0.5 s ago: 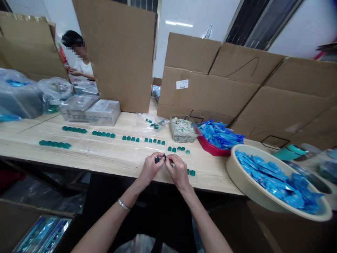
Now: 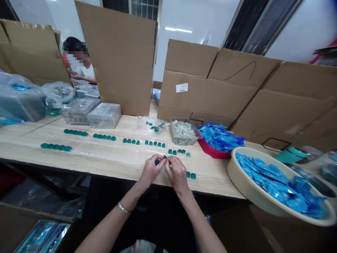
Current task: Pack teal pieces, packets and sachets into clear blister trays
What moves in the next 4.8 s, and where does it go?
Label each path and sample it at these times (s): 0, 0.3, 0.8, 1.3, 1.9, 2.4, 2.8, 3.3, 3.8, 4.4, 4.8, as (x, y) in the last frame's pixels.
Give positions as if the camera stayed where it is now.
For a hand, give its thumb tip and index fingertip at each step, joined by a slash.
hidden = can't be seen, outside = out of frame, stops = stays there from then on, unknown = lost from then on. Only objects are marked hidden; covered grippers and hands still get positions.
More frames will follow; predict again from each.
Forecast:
small teal piece: (165, 157) (166, 159) (165, 159) (165, 162) (163, 161) hidden hidden hidden hidden (160, 162) hidden
handful of teal pieces: (157, 162) (159, 162) (158, 161) (158, 168) (151, 167) (146, 167) (147, 167) (148, 169) (146, 162) (142, 164) (141, 169)
left hand: (165, 160)/(164, 160) (164, 160)/(166, 159) (164, 159)/(165, 157) (163, 165)/(166, 162) (153, 170)/(155, 170) (153, 164)/(155, 165) (147, 153)/(156, 158) (153, 156)/(156, 157) (152, 159)/(154, 155) (149, 161)/(150, 160) (147, 165)/(149, 166)

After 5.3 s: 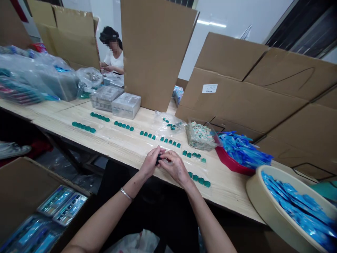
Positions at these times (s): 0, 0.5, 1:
left hand: (159, 146)/(165, 150) (166, 152)/(168, 152) (165, 154)/(168, 150)
right hand: (161, 161)/(159, 157) (170, 153)/(170, 152) (171, 155)/(168, 154)

